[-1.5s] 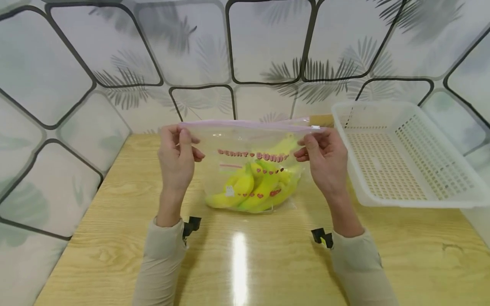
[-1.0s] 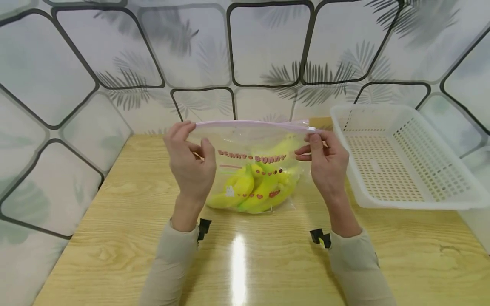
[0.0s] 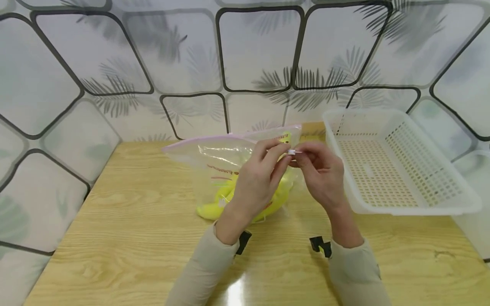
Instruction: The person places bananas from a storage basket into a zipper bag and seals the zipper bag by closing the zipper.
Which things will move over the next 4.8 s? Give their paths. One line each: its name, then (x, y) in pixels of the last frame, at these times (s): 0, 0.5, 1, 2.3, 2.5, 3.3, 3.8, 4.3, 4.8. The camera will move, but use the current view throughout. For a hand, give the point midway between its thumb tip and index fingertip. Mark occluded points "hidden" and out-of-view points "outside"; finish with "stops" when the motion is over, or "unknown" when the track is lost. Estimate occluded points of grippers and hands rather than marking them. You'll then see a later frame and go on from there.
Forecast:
clear zipper bag of bananas: (239, 178) (239, 181) (240, 181) (245, 183) (247, 184) stops
left hand: (289, 152) (290, 155) (287, 155) (273, 152) (268, 150) (274, 159) (266, 155) stops
right hand: (295, 153) (295, 155) (294, 154) (297, 152) (295, 151) (279, 158) (282, 158) (281, 155) (278, 158)

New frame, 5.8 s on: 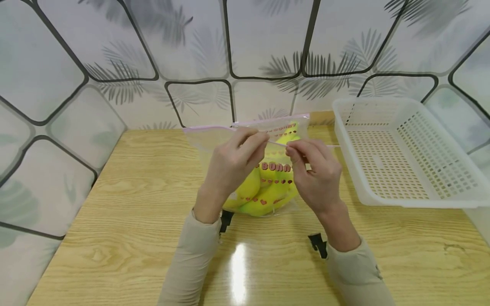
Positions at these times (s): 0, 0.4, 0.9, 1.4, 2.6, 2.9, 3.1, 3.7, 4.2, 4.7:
left hand: (265, 140) (261, 138) (252, 135) (242, 133) (213, 137) (203, 134) (196, 132) (196, 129) (202, 155) (213, 197)
right hand: (287, 147) (288, 147) (289, 146) (288, 146) (290, 145) (290, 144) (291, 144) (316, 140) (295, 174) (285, 173)

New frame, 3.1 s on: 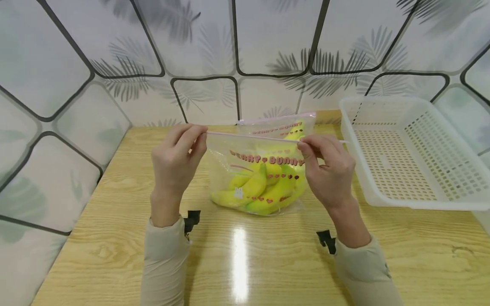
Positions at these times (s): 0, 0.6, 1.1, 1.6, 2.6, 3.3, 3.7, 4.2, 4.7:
clear zipper bag of bananas: (259, 173) (259, 173) (259, 173) (255, 173) (249, 132) (229, 132) (197, 134) (190, 156) (189, 154)
left hand: (204, 130) (203, 127) (208, 152) (219, 195) (217, 159) (196, 155) (171, 153) (157, 162) (164, 158)
right hand: (299, 143) (324, 139) (302, 173) (292, 172) (281, 145) (249, 150) (220, 149) (213, 155) (196, 159)

